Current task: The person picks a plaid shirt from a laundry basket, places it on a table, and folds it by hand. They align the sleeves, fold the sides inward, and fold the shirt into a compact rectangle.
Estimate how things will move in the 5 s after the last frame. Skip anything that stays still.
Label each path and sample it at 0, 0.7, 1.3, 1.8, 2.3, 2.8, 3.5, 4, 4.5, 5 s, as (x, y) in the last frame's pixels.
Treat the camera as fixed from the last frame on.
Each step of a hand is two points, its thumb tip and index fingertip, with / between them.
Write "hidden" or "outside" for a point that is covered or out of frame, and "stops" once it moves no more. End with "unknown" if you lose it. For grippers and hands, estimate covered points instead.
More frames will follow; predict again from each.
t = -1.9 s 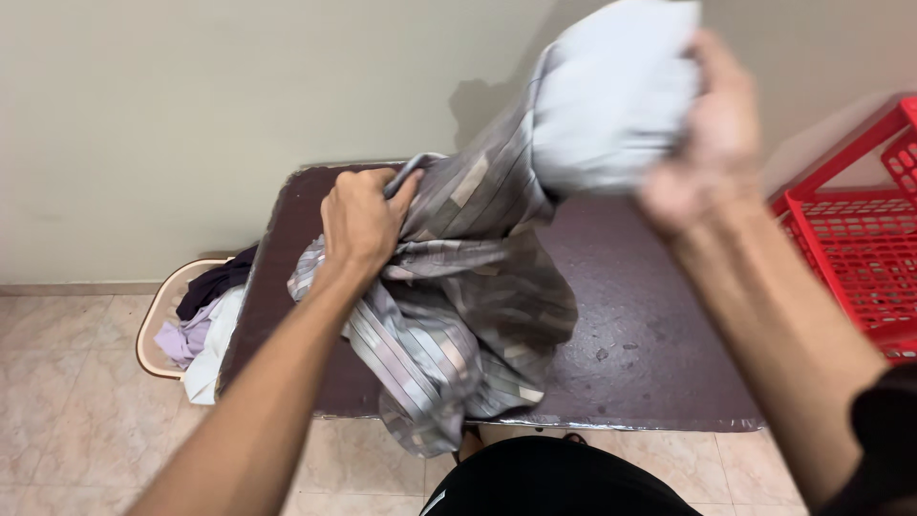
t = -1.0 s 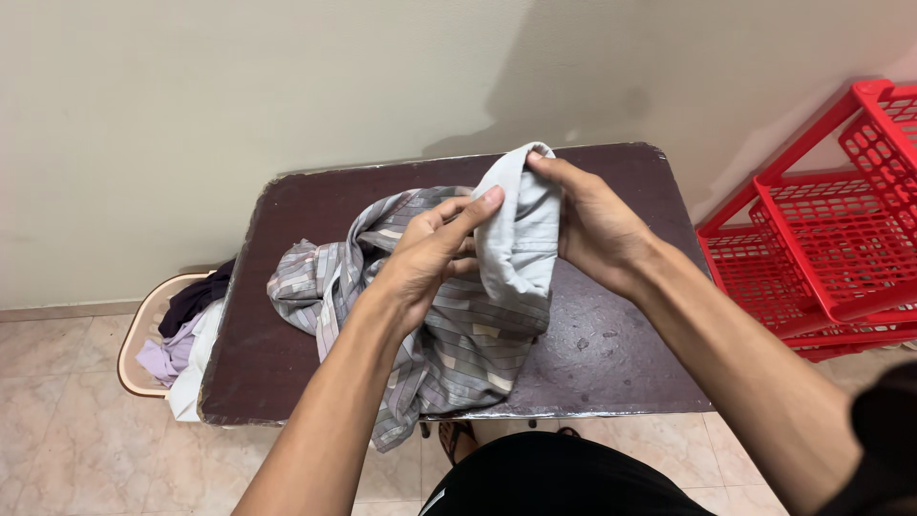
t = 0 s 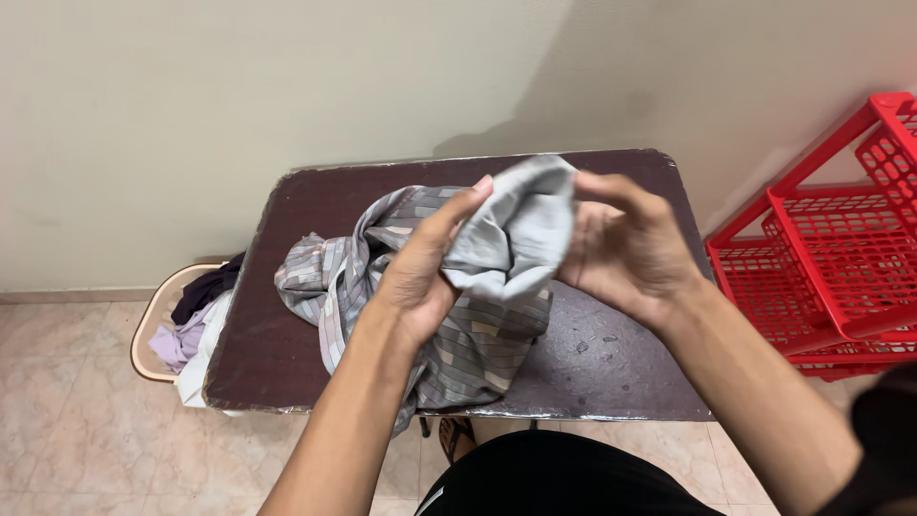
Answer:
gray plaid shirt: (433, 297) (427, 297) (426, 292) (427, 300) (417, 294) (420, 293) (423, 291) (422, 289) (418, 286) (410, 289)
left hand: (478, 189)/(497, 197) (446, 215)/(449, 222) (490, 223)/(472, 231) (462, 191)/(484, 195) (468, 229)/(435, 244) (453, 225)/(451, 264) (448, 190)/(485, 198) (396, 173)/(415, 185) (479, 189)/(484, 190) (498, 195)/(510, 165)
right hand: (578, 181)/(519, 192) (594, 182)/(593, 193) (556, 200)/(538, 199) (559, 189)/(543, 184) (516, 281)/(511, 242) (558, 186)/(573, 198) (524, 206)/(533, 192) (567, 211)/(562, 203) (586, 182)/(559, 169) (532, 222)/(504, 201)

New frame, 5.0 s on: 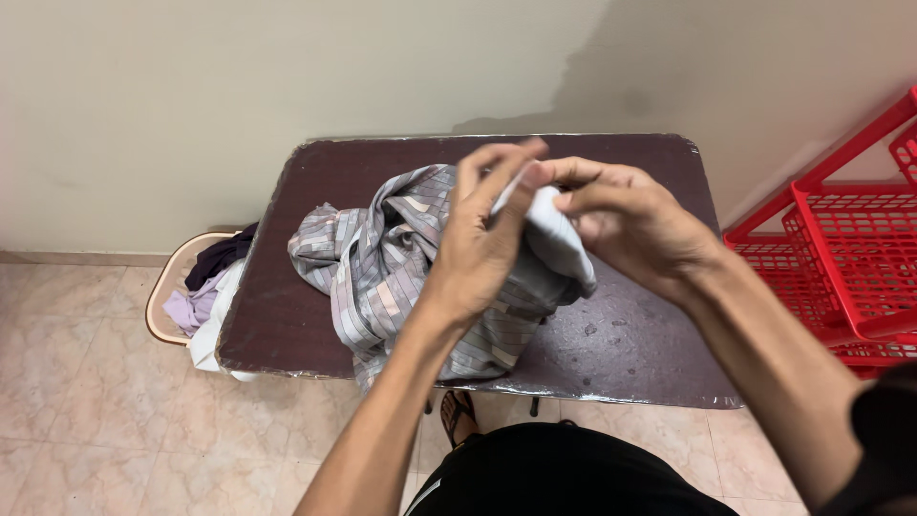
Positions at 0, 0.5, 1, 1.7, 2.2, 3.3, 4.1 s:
left hand: (531, 178)/(541, 150) (520, 252)/(517, 186) (510, 220)/(498, 225) (501, 252)/(517, 212) (463, 163)/(470, 185) (573, 213)/(546, 168) (479, 196)/(467, 204)
right hand: (561, 209)/(532, 187) (568, 235)/(545, 180) (558, 217)/(568, 222) (604, 182)/(611, 202) (613, 181)/(632, 210) (568, 182)/(601, 195) (612, 188)/(623, 159)

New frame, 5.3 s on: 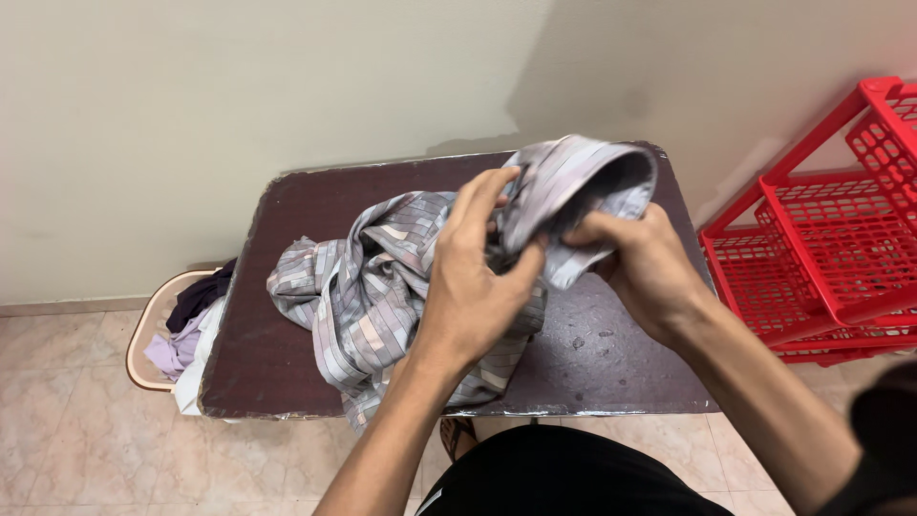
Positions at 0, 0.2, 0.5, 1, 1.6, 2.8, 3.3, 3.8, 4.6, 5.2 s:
left hand: (540, 241)/(516, 165) (535, 217)/(534, 179) (511, 267)/(521, 194) (530, 286)/(533, 252) (534, 275)/(545, 257) (511, 283)/(499, 273) (499, 285)/(496, 279) (578, 163)/(578, 177) (600, 182)/(607, 172) (597, 205)/(601, 174)
right hand: (580, 231)/(565, 220) (587, 226)/(584, 224) (611, 247)/(584, 240) (639, 286)/(623, 294) (570, 282)/(568, 287) (564, 275)/(557, 259) (558, 276)/(552, 260) (580, 257)/(570, 244) (624, 209)/(620, 194) (616, 210)/(621, 196)

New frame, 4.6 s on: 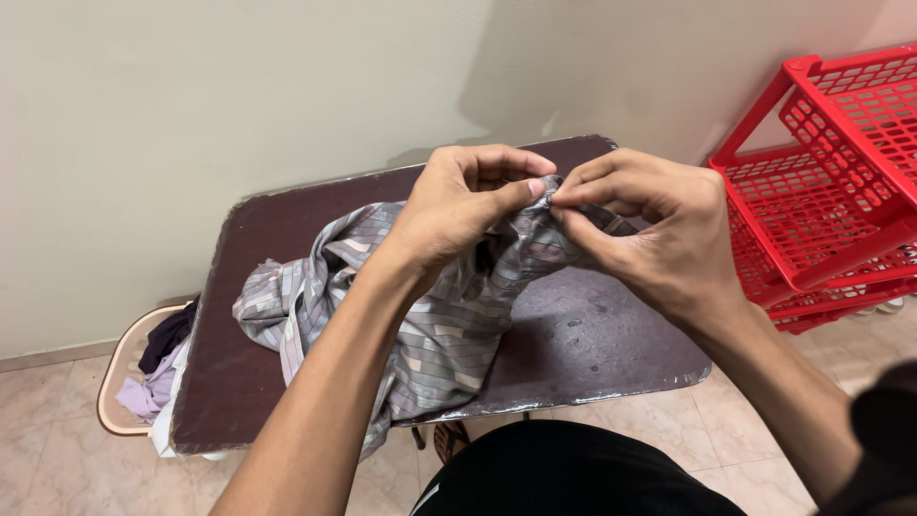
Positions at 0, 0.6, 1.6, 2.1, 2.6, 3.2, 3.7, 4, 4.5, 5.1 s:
left hand: (543, 185)/(551, 175) (542, 207)/(544, 178) (539, 218)/(520, 218) (525, 224)/(500, 221) (514, 225)/(493, 217) (528, 219)/(512, 230) (527, 239)/(535, 227) (522, 254)/(532, 237) (534, 219)/(537, 208) (515, 232)/(522, 224)
right hand: (565, 209)/(560, 195) (559, 211)/(561, 197) (554, 226)/(557, 218) (546, 240)/(545, 226) (544, 244)/(556, 236) (546, 226)/(574, 235) (550, 235)/(571, 246) (554, 236)/(573, 245) (554, 217)/(560, 202) (535, 238)/(547, 242)

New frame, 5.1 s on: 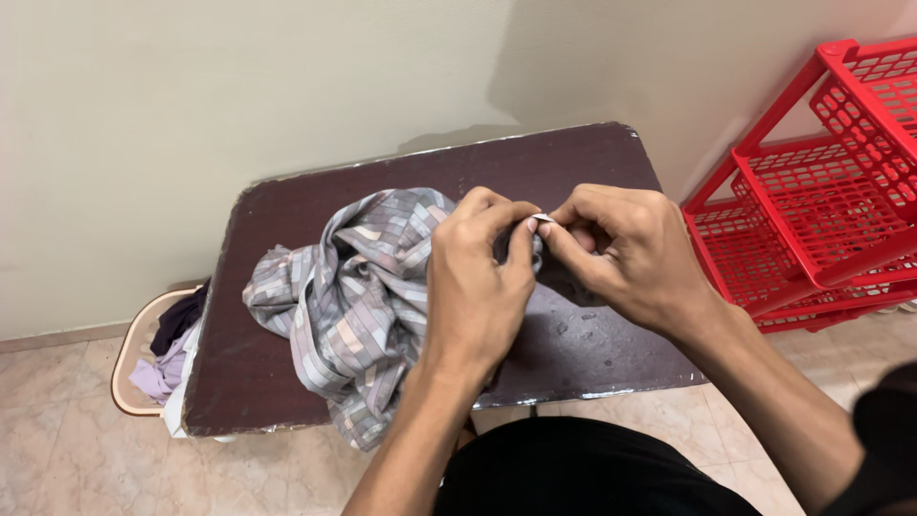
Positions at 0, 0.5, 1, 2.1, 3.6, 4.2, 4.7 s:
left hand: (528, 223)/(536, 214) (535, 234)/(544, 212) (530, 240)/(537, 213) (522, 209)/(497, 241) (510, 169)/(515, 195) (497, 185)/(504, 178) (498, 187)/(507, 180)
right hand: (549, 229)/(560, 234) (555, 228)/(571, 242) (549, 231)/(570, 239) (558, 215)/(557, 200) (537, 223)/(518, 202) (528, 201)/(518, 184) (521, 191)/(526, 183)

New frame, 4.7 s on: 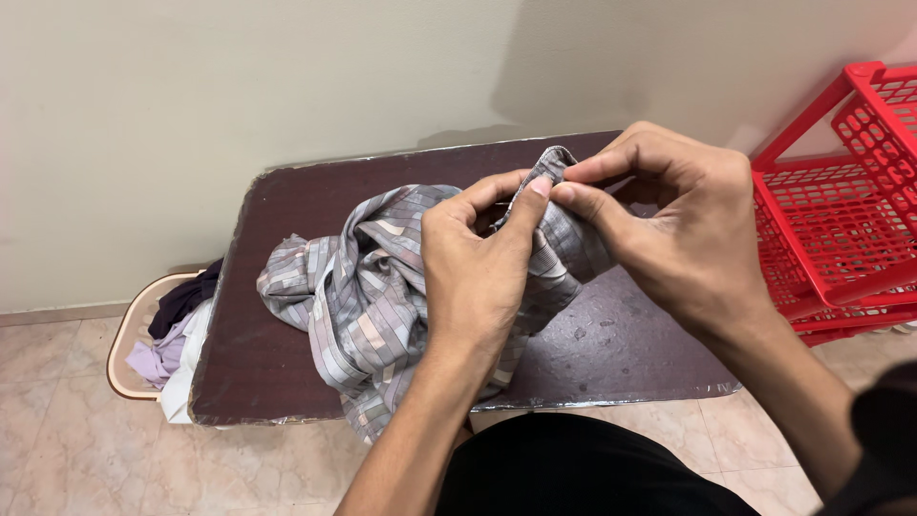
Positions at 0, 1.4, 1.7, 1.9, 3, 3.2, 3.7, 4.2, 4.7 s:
left hand: (542, 182)/(549, 177) (550, 207)/(550, 200) (540, 211)/(548, 205) (539, 216)/(547, 209) (538, 221)/(544, 214) (545, 216)/(551, 207) (549, 201)/(558, 198) (555, 176)/(565, 161) (566, 155)/(573, 161)
right hand: (566, 188)/(571, 180) (555, 211)/(568, 143) (552, 227)/(557, 207) (548, 237)/(563, 233) (549, 241)/(554, 246) (556, 235)/(551, 246) (565, 208)/(602, 237) (573, 176)/(590, 209) (585, 161)/(586, 143)

